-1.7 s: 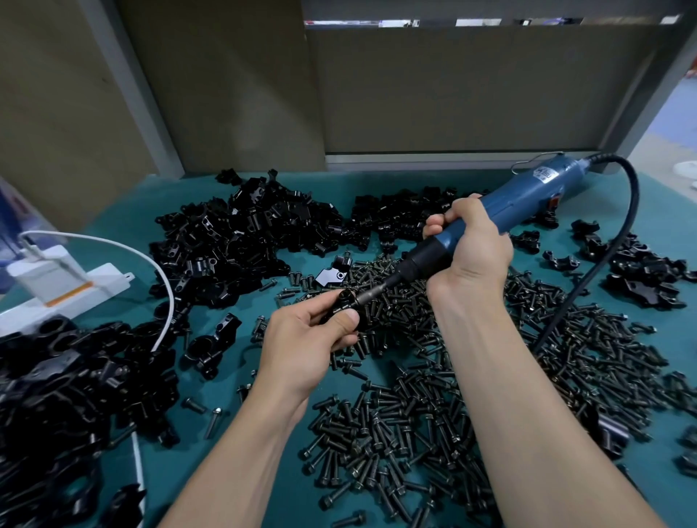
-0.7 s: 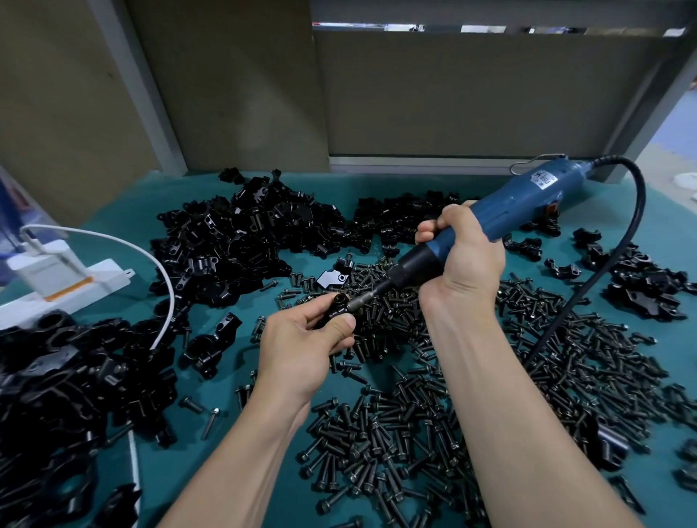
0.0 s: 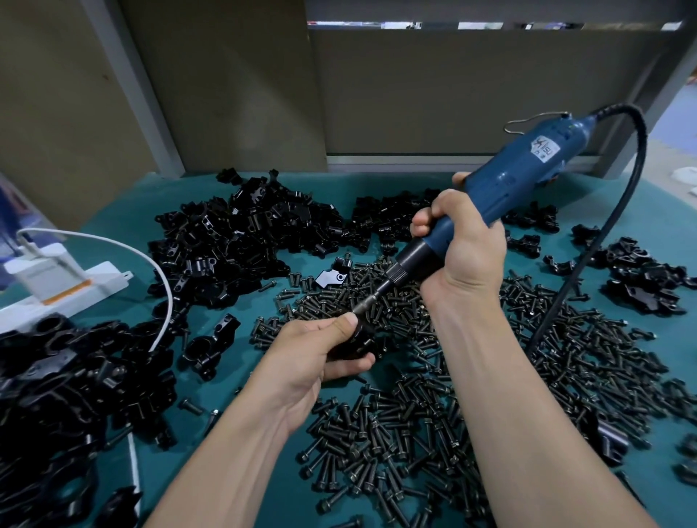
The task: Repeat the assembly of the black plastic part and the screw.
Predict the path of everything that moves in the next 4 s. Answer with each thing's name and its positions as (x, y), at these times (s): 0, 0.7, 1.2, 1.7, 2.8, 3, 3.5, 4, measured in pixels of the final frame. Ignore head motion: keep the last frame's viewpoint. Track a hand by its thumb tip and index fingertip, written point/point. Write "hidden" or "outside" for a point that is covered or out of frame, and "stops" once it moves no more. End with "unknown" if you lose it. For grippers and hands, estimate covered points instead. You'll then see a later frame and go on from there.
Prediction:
blue electric screwdriver: (487, 198) (503, 237) (420, 271) (398, 275) stops
black plastic ring clamp: (354, 341) (303, 315) (310, 301) (321, 308) (362, 323) (354, 321) (363, 325) (363, 322)
left hand: (358, 322)/(371, 341) (301, 297)/(304, 306) (295, 272)/(323, 292) (313, 277)/(325, 303) (362, 308)/(370, 307) (362, 314)/(372, 307) (373, 332)/(377, 309) (377, 342)/(372, 307)
right hand: (426, 205)/(450, 184) (483, 216)/(494, 223) (426, 274)/(434, 264) (420, 345)/(413, 357) (391, 325)/(388, 318) (393, 317)/(391, 316) (390, 323)/(387, 332) (383, 304)/(406, 354)

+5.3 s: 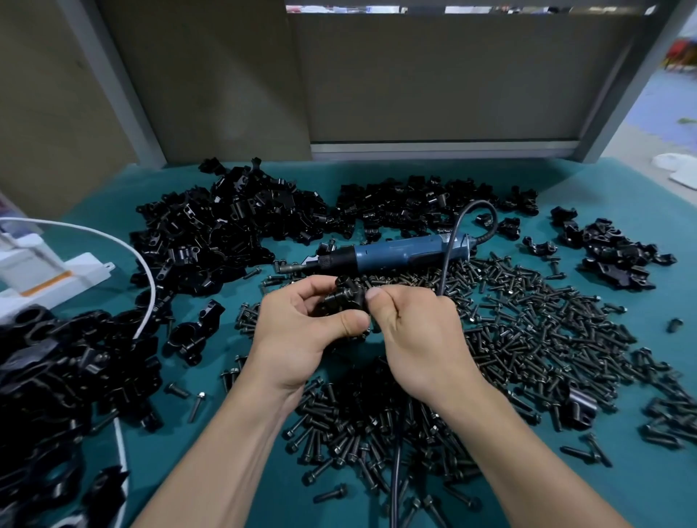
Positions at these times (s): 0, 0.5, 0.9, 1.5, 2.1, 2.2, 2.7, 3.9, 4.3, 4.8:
blue electric screwdriver: (380, 256) (380, 256) (387, 255) (392, 249) (435, 280) (436, 277) (488, 274) (490, 264) (484, 260) (484, 260)
black plastic ring clamp: (345, 300) (347, 294) (287, 275) (279, 276) (306, 284) (313, 284) (339, 320) (334, 325) (331, 323) (328, 322)
left hand: (375, 324)/(362, 287) (372, 311)/(358, 273) (313, 275)/(296, 270) (297, 275)/(284, 263) (332, 287)/(331, 281) (342, 294)/(337, 286) (357, 338)/(353, 338) (351, 340)/(354, 333) (351, 330)/(351, 327) (347, 327)/(351, 323)
right hand: (373, 286)/(387, 333) (376, 270)/(377, 301) (398, 226)/(413, 251) (389, 220)/(405, 239) (418, 239)/(423, 245) (411, 247)/(424, 241) (464, 252)/(483, 256) (443, 256)/(467, 250) (437, 253)/(460, 246) (436, 253)/(459, 247)

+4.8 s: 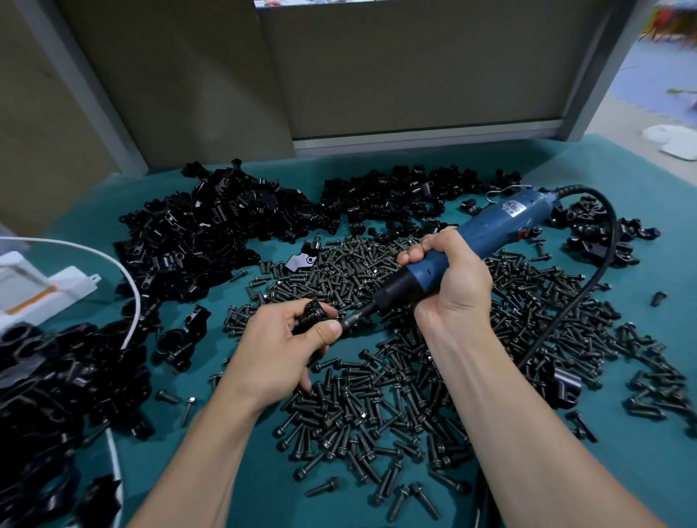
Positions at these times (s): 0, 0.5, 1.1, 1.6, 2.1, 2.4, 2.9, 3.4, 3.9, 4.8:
blue electric screwdriver: (463, 247) (462, 247) (463, 238) (430, 262) (394, 284) stops
black plastic ring clamp: (313, 319) (313, 321) (316, 326) (291, 312) (292, 282) (334, 289) (190, 358) outside hidden hidden
left hand: (332, 322)/(336, 319) (329, 325)/(337, 322) (335, 321)/(345, 329) (284, 275)/(301, 301) (311, 292)/(309, 267) (311, 296)/(314, 248) (140, 340)/(155, 304) outside (228, 321)/(229, 289) (300, 267)/(302, 242)
right hand: (416, 243)/(438, 235) (415, 242)/(439, 236) (418, 239)/(434, 215) (417, 252)/(428, 245) (318, 271)/(309, 276) (326, 314)/(317, 262) (163, 349)/(169, 329) outside (245, 251)/(228, 235) (325, 253)/(318, 246)

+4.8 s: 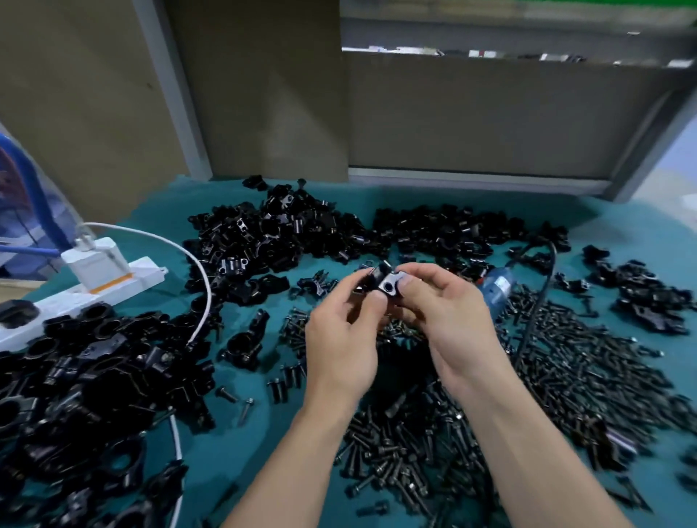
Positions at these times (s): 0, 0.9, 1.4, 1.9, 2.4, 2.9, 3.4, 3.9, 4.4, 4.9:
black plastic clamp body: (381, 284) (371, 309) (369, 311) (380, 319) (384, 326) (398, 350) (383, 332) (378, 329) (378, 329) (389, 332)
black plastic clamp cap: hidden hidden (415, 238) (413, 305) (407, 291) (426, 319) (406, 312) (397, 313) (408, 295) (397, 309)
left hand: (381, 293)/(380, 270) (386, 322)/(390, 302) (380, 313)/(387, 307) (399, 329)/(408, 316) (395, 347)/(415, 322) (415, 322)/(418, 345) (390, 300)/(404, 319) (378, 296)/(398, 307) (379, 306)/(408, 309) (407, 337)/(416, 330)
right hand: (400, 284)/(396, 276) (422, 269)/(409, 245) (426, 235)/(415, 251) (420, 305)/(403, 285) (418, 308)/(401, 274) (420, 333)/(396, 305) (415, 329)/(402, 297) (406, 316)/(394, 299) (416, 293)/(425, 293) (415, 310)/(395, 295)

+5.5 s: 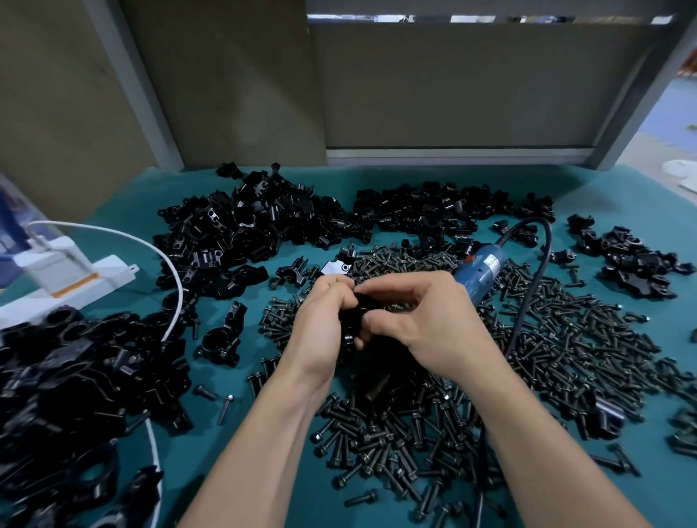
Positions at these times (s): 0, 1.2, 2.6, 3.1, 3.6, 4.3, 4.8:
black plastic clamp body: (351, 323) (350, 322) (310, 276) (275, 273) (290, 274) (367, 301) (369, 304)
black plastic clamp cap: (368, 306) (361, 309) (317, 262) (278, 259) (293, 260) (377, 296) (375, 294)
dark metal screw: hidden hidden hidden hidden hidden (396, 274) (382, 291)
left hand: (351, 308)/(362, 299) (328, 260)/(369, 269) (304, 264)/(315, 258) (253, 254)/(279, 248) (273, 254)/(296, 253) (370, 302)/(372, 279) (379, 308)/(376, 282)
right hand: (368, 319)/(355, 292) (362, 327)/(353, 299) (391, 300)/(374, 293) (420, 278)/(398, 284) (383, 307)/(381, 315) (403, 267)/(396, 266) (383, 293)/(386, 291)

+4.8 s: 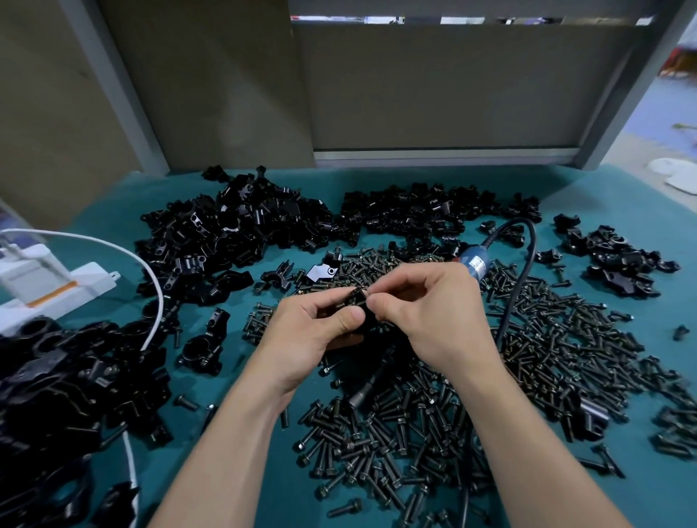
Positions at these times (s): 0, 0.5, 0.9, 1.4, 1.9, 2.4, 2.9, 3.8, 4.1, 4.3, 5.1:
blue electric screwdriver: (472, 266) (472, 266) (472, 266) (472, 266) (472, 266) (472, 266) (472, 266) (472, 266) (472, 266) (432, 310) (471, 245)
black plastic clamp body: (353, 308) (362, 318) (344, 309) (356, 297) (349, 299) (346, 301) (348, 305) (348, 305) (325, 300) (320, 300) (338, 300)
black plastic clamp cap: (358, 298) (352, 296) (348, 293) (360, 283) (354, 290) (352, 292) (357, 297) (357, 296) (331, 294) (326, 293) (344, 293)
left hand: (362, 312)/(360, 286) (356, 310)/(376, 294) (345, 299)/(359, 288) (360, 313)/(352, 273) (364, 316)/(353, 279) (362, 313)/(358, 280) (371, 315)/(365, 279) (375, 313)/(363, 282) (349, 304)/(329, 273) (348, 299)/(327, 272) (354, 304)/(358, 281)
right hand: (366, 297)/(369, 296) (356, 285)/(375, 311) (355, 297)/(357, 302) (368, 287)/(368, 285) (362, 293)/(360, 288) (366, 290)/(360, 300) (371, 290)/(379, 316) (367, 288)/(381, 320) (439, 266)/(460, 303) (400, 298)/(468, 296) (434, 246)/(444, 225)

